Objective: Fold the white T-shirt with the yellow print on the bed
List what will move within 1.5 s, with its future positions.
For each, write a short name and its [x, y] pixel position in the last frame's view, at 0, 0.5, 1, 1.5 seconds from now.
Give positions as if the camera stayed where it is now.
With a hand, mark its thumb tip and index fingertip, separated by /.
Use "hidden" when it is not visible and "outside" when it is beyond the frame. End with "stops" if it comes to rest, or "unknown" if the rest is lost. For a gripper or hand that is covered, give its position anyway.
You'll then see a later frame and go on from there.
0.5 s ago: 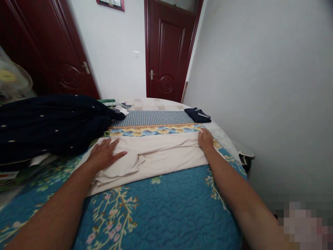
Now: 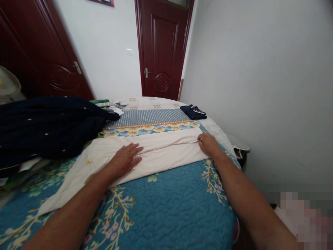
left hand: [141, 158]/[143, 149] [136, 148]/[139, 146] [138, 150]/[138, 147] [140, 154]/[140, 154]

